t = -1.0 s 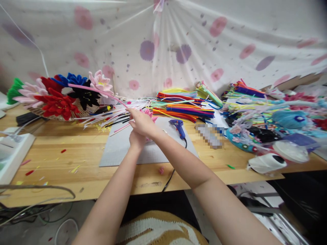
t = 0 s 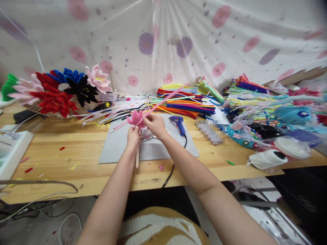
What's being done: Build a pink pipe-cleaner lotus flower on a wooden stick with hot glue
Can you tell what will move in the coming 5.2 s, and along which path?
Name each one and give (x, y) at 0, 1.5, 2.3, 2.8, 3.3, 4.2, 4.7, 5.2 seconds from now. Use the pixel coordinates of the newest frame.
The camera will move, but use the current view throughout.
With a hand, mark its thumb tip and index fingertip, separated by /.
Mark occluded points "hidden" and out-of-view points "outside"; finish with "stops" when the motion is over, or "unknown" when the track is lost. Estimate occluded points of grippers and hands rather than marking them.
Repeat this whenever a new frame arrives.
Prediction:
long pink pipe cleaner: (163, 101) (161, 135) (147, 129) (143, 131) (141, 129) hidden hidden hidden
left hand: (139, 125)/(138, 129) (134, 127)/(134, 134) (134, 126)/(138, 132) (126, 125)/(142, 127) (128, 124)/(143, 129) (130, 123)/(145, 127) stops
right hand: (144, 117)/(143, 122) (145, 128)/(143, 129) (142, 127)/(143, 128) (142, 129)/(145, 134) (138, 127)/(144, 125) (137, 126)/(141, 123) stops

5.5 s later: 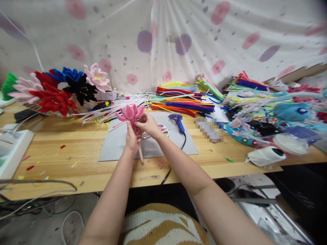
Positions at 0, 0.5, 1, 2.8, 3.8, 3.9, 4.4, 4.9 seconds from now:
pink pipe-cleaner lotus on a wooden stick: (132, 118) (130, 121) (129, 125) (132, 121) (140, 119) (141, 119) (135, 120) (131, 122)
long pink pipe cleaner: hidden (138, 124) (139, 125) (141, 104) hidden hidden (124, 124) (133, 115)
left hand: (128, 120)/(142, 123) (128, 123)/(134, 131) (129, 127)/(134, 131) (136, 123)/(136, 129) (140, 125)/(140, 122) (141, 125)/(139, 123) unknown
right hand: (133, 123)/(138, 119) (138, 125)/(140, 126) (137, 124)/(139, 127) (132, 108)/(132, 113) unknown

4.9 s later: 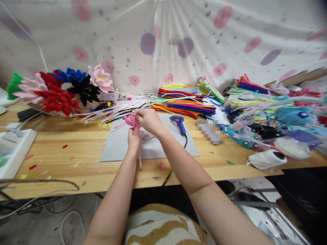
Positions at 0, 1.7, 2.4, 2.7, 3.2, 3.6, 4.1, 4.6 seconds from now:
pink pipe-cleaner lotus on a wooden stick: (133, 122) (142, 117) (140, 126) (142, 127) (143, 126) (147, 122) (143, 121) (143, 122)
long pink pipe cleaner: (136, 116) (133, 123) hidden hidden hidden hidden hidden hidden
left hand: (137, 125)/(137, 130) (147, 129)/(144, 127) (143, 127)/(143, 132) (143, 129)/(144, 130) (145, 130)/(147, 129) (153, 124)/(148, 126) (144, 120)/(148, 126) (143, 124)/(147, 127)
right hand: (133, 113)/(135, 119) (136, 127)/(133, 121) (144, 125)/(144, 126) (146, 126)/(147, 127) (149, 128)/(149, 128) (153, 125)/(151, 126) (150, 125)/(149, 127) (148, 126)/(148, 127)

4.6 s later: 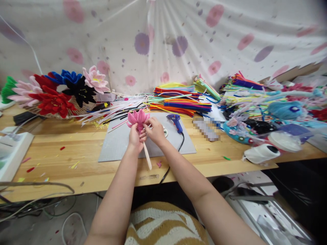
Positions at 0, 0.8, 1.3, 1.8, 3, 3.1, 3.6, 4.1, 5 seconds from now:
pink pipe-cleaner lotus on a wooden stick: (139, 122) (136, 124) (135, 122) (131, 119) stops
blue hot glue gun: (175, 120) (175, 120) (175, 120) (175, 120) (149, 117) (149, 116) (146, 116) (148, 115) (149, 115)
left hand: (139, 123)/(144, 127) (136, 125)/(138, 125) (135, 123)/(138, 124) (130, 120)/(131, 124) (132, 123)/(133, 125) stops
right hand: (145, 125)/(144, 126) (140, 122)/(146, 116) (137, 121)/(142, 114) (192, 120)/(199, 116) (147, 122)/(148, 121) (146, 122)/(147, 121) (144, 121)/(146, 120) stops

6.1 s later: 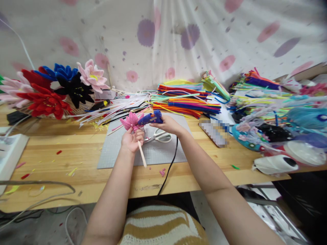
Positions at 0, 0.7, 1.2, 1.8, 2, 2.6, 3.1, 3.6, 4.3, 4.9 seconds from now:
pink pipe-cleaner lotus on a wooden stick: (133, 125) (136, 125) (141, 125) (137, 124) stops
blue hot glue gun: (152, 118) (156, 115) (156, 107) (181, 119) (178, 121) stops
left hand: (134, 126)/(133, 130) (139, 127)/(137, 129) (142, 128)/(140, 129) (136, 125)/(136, 131) (135, 126)/(137, 131) unknown
right hand: (150, 125)/(150, 121) (154, 121)/(155, 122) (156, 107)/(154, 114) (176, 121)/(179, 121) (176, 116)/(185, 113) (137, 126)/(139, 125) (138, 124)/(140, 123) (141, 125)/(142, 125) (142, 123)/(141, 124) (150, 121)/(150, 119)

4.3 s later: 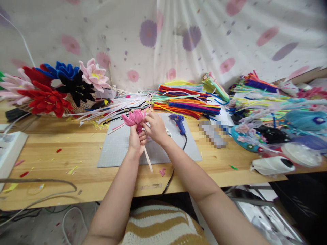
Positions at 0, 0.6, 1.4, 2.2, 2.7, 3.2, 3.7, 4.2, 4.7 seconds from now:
pink pipe-cleaner lotus on a wooden stick: (136, 122) (136, 123) (137, 123) (141, 122) (147, 120) stops
left hand: (139, 122)/(141, 130) (137, 123)/(142, 126) (139, 123)/(142, 129) (142, 125)/(149, 128) (137, 126)/(140, 128) (146, 125)/(144, 123) stops
right hand: (143, 122)/(142, 123) (151, 120)/(151, 118) (141, 124)/(149, 120) (146, 124)/(151, 119) (151, 121)/(156, 118) stops

